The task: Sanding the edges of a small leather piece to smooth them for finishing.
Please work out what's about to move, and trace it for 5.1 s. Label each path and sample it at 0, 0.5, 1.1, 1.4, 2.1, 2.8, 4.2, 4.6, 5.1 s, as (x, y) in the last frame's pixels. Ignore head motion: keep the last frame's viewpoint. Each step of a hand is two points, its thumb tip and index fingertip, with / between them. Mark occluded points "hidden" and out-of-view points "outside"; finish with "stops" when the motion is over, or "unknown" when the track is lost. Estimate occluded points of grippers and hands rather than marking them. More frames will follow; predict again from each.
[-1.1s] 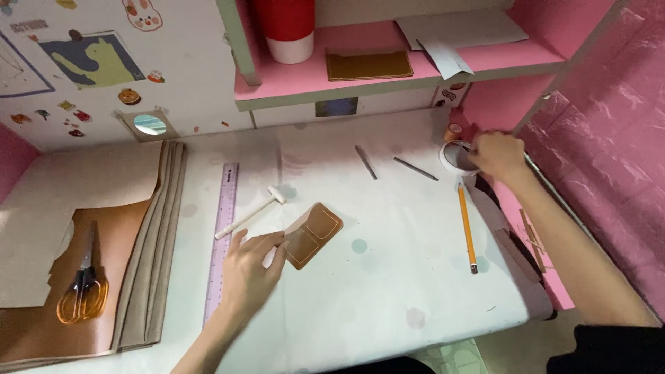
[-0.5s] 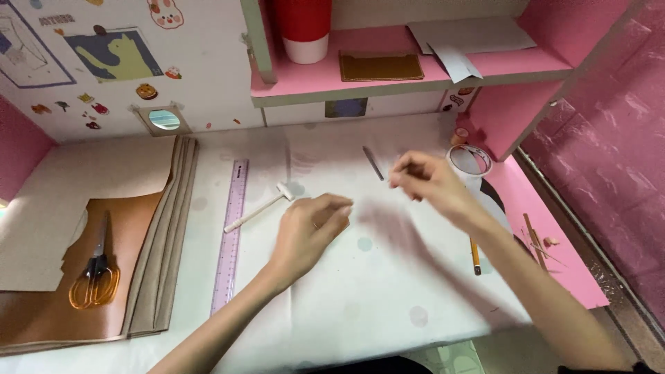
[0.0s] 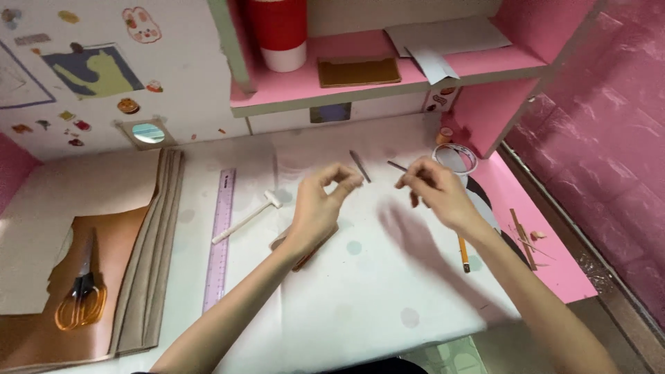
small spool of orange-brown thread: (445, 135) (445, 135) (445, 135) (444, 139) (429, 130) (445, 148) hidden (425, 185) (425, 185)
left hand: (360, 178)/(362, 180) (408, 137)/(410, 136) (448, 158)/(449, 157) (414, 148)/(419, 147) (430, 147)/(429, 141) (331, 135)/(333, 130) (81, 154)/(96, 157) (215, 167)/(230, 174) (272, 170)/(281, 185)
right hand: (405, 177)/(406, 181) (490, 181)/(486, 177) (444, 169)/(451, 156) (451, 134)/(464, 126) (434, 139)/(433, 139) (448, 148)/(442, 144) (422, 178)/(429, 186) (343, 187)/(339, 153) (281, 174)/(281, 194)

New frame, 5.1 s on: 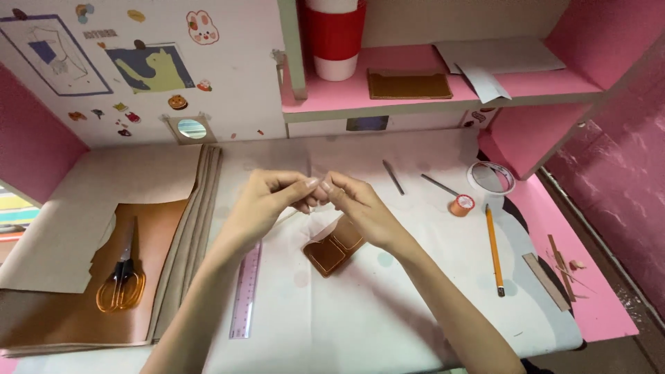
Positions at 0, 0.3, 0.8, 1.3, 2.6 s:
left hand: (318, 180)/(324, 195) (308, 190)/(317, 202) (316, 198)/(325, 201) (307, 198)/(312, 200) (226, 177)/(227, 167)
right hand: (323, 184)/(321, 204) (349, 174)/(341, 193) (323, 198)/(324, 184) (334, 192)/(336, 199) (356, 181)/(365, 185)

